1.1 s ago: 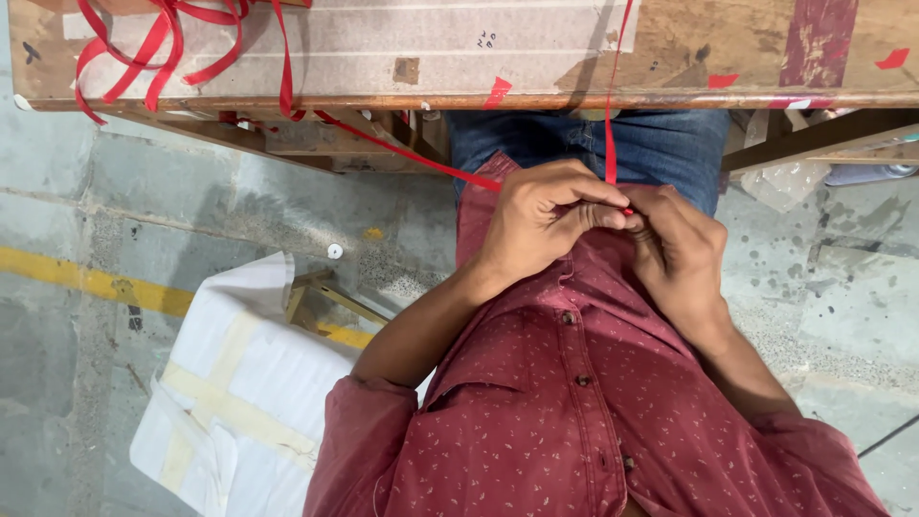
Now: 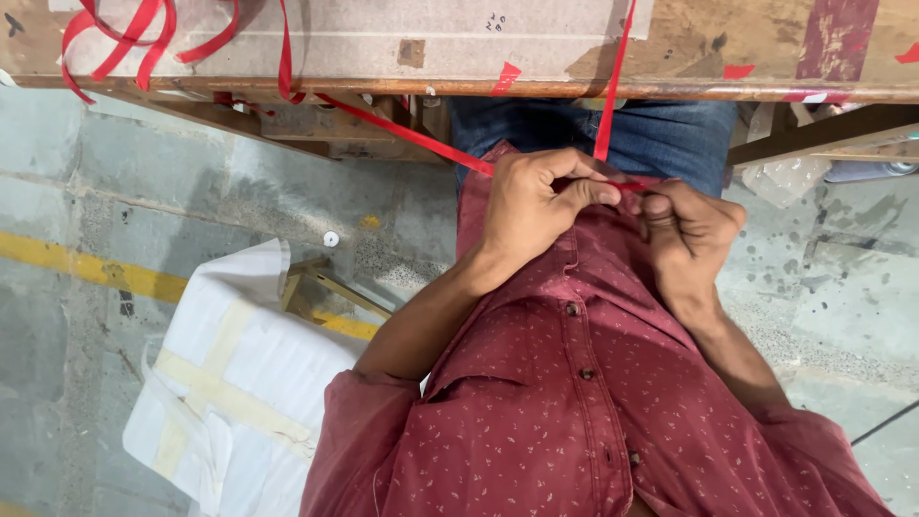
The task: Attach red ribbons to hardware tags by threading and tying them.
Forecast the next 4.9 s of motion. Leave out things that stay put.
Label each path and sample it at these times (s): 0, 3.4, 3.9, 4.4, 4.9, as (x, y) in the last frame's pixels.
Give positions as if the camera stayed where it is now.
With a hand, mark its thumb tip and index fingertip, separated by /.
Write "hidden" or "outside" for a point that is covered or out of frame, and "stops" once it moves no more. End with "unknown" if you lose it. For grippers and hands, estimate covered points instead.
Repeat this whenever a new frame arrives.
long red ribbon: (406, 134) (397, 180) (387, 154) (423, 157) (417, 139)
red zippered hardware tag: hidden outside (555, 25) (555, 25) (562, 36)
flat metal blade: (620, 187) hidden outside stops
left hand: (612, 184)/(601, 179) (567, 255)/(572, 222) (584, 183)/(578, 131) (611, 161)/(599, 101) (577, 148)/(609, 125)
right hand: (656, 187)/(643, 199) outside (682, 100)/(665, 71) (654, 162)/(641, 156) (651, 177)/(637, 171)

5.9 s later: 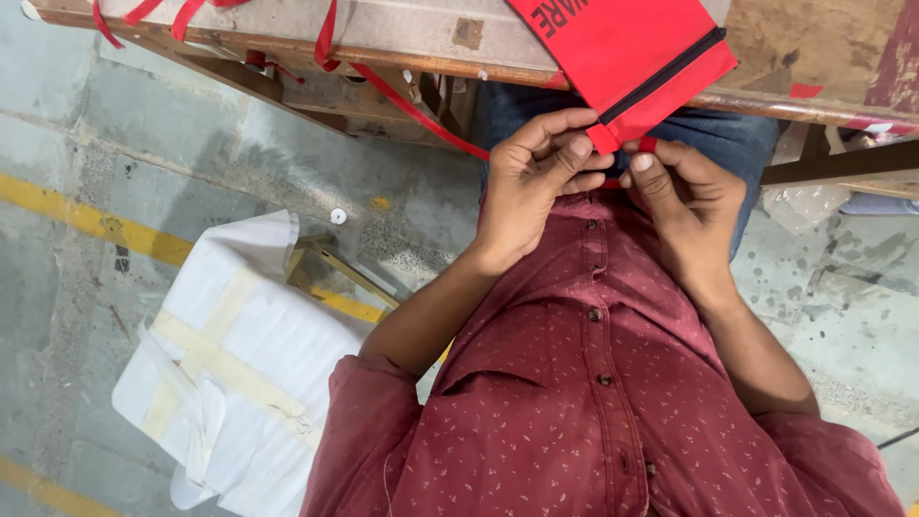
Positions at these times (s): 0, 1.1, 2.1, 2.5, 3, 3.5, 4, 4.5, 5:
left hand: (581, 142)/(592, 115) (584, 141)/(592, 121) (577, 132)/(590, 111) (584, 138)/(591, 116) (585, 140)/(591, 114) (586, 142)/(585, 111) (576, 129)/(581, 108) (570, 121)/(569, 109) (549, 132)/(532, 130)
right hand: (643, 161)/(633, 150) (626, 174)/(653, 145) (614, 156)/(660, 126) (625, 154)/(658, 121) (619, 144)/(665, 112) (619, 168)/(669, 121) (614, 169)/(668, 119) (612, 164)/(663, 116) (595, 161)/(644, 106)

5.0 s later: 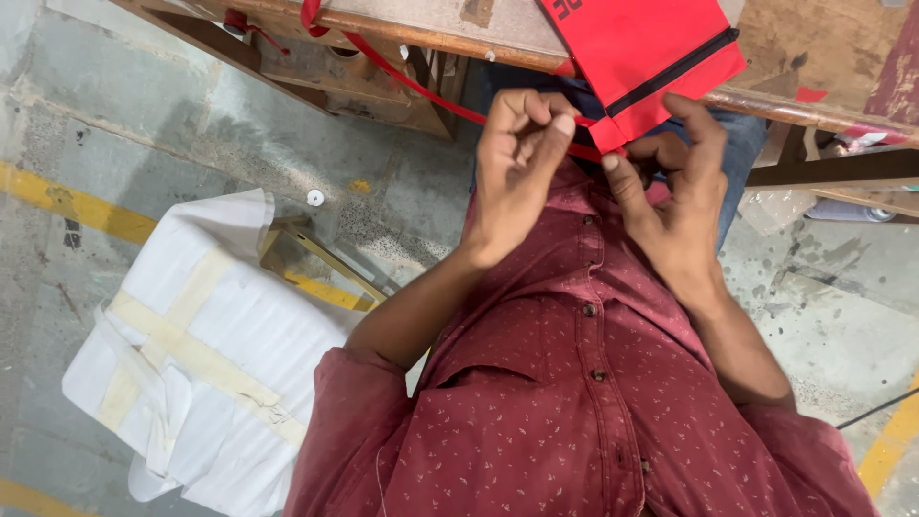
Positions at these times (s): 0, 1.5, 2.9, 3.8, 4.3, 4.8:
long red ribbon: (424, 92) (409, 101) (407, 80) (421, 84) (432, 86) (425, 88)
red zippered hardware tag: (646, 55) (619, 2) (581, 195) (629, 163) (606, 120) (589, 129)
left hand: (568, 126)/(551, 122) (594, 157)/(596, 143) (640, 77)/(659, 78) (647, 118)/(652, 85) (624, 128)/(652, 78) (628, 119)/(634, 105)
right hand: (611, 159)/(667, 106) (648, 55)/(654, 56) (657, 133)/(663, 109) (673, 65)/(664, 67) (672, 77)/(654, 72) (627, 113)/(642, 90)

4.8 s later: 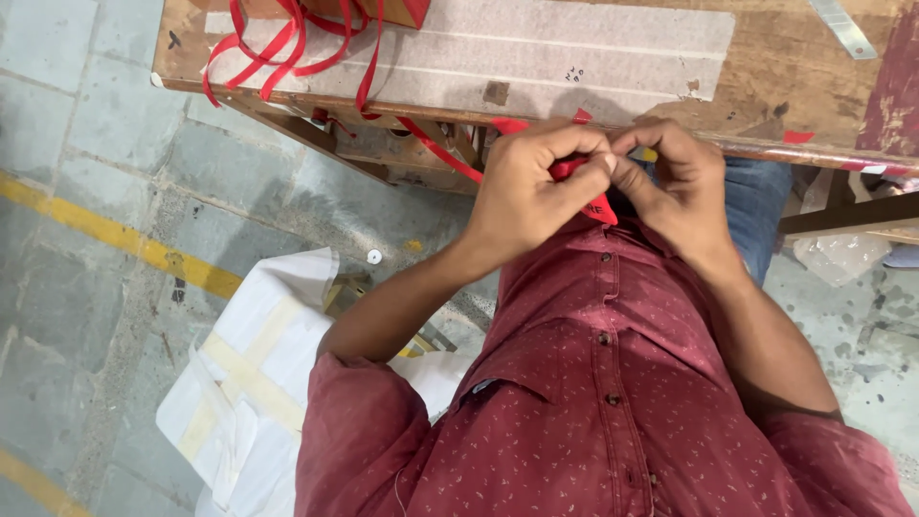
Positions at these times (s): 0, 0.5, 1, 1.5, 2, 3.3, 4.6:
red zippered hardware tag: (574, 175) (606, 201) (613, 179) (605, 210) (601, 181) (604, 186) (613, 175)
left hand: (601, 165)/(606, 154) (610, 159)/(629, 155) (592, 159)/(606, 158) (625, 183)/(637, 178) (630, 186)/(643, 151) (632, 179)/(638, 161) (628, 173)/(639, 165)
right hand: (609, 162)/(619, 142) (627, 172)/(641, 153) (674, 144)/(682, 154) (641, 167)/(645, 150) (658, 151)/(657, 138) (652, 172)/(661, 167) (687, 166)/(710, 164)

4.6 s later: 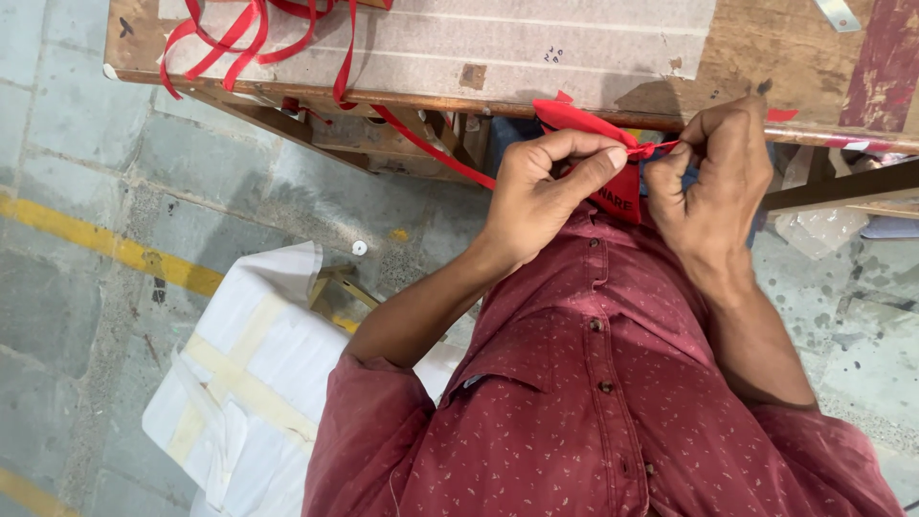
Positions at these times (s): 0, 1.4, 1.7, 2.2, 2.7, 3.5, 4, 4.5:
long red ribbon: (431, 149) (448, 140) (434, 157) (444, 156) (452, 155) (459, 138) (492, 147) (481, 145)
red zippered hardware tag: (600, 161) hidden hidden hidden hidden hidden hidden outside
flat metal blade: (839, 13) (839, 13) (839, 13) (710, 93) (610, 156) (655, 189) hidden hidden
left hand: (616, 159)/(626, 150) (609, 160)/(611, 154) (589, 196)/(588, 185) (573, 210)/(581, 197) (593, 207)/(603, 199) (637, 209)/(651, 182) (645, 205)/(649, 182) (655, 202)/(650, 188)
right hand: (675, 148)/(699, 145) (910, 9)/(903, 9) (756, 143)/(814, 65) (751, 149)/(755, 141) (638, 186)/(633, 158) (648, 206)/(665, 202) (671, 199)/(676, 197) (671, 206)/(674, 208)

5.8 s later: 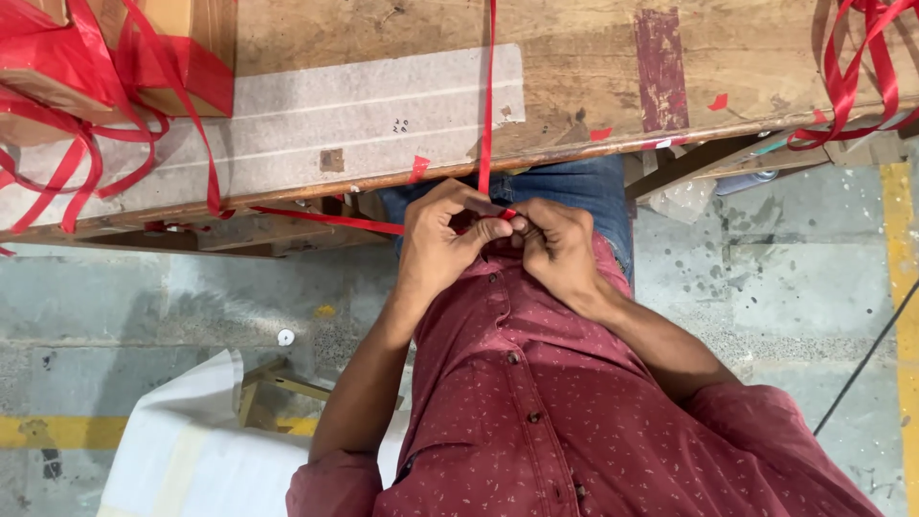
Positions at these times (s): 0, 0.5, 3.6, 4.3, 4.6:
long red ribbon: (330, 220) (325, 217) (318, 235) (322, 222) (315, 223)
flat metal blade: (485, 207) (484, 188) hidden (482, 56) (482, 56)
left hand: (513, 226)/(495, 209) (497, 205)/(484, 193) (473, 267)/(465, 251) (479, 265)/(470, 250) (481, 260)/(475, 247)
right hand: (530, 224)/(513, 219) (526, 196)/(515, 202) unknown

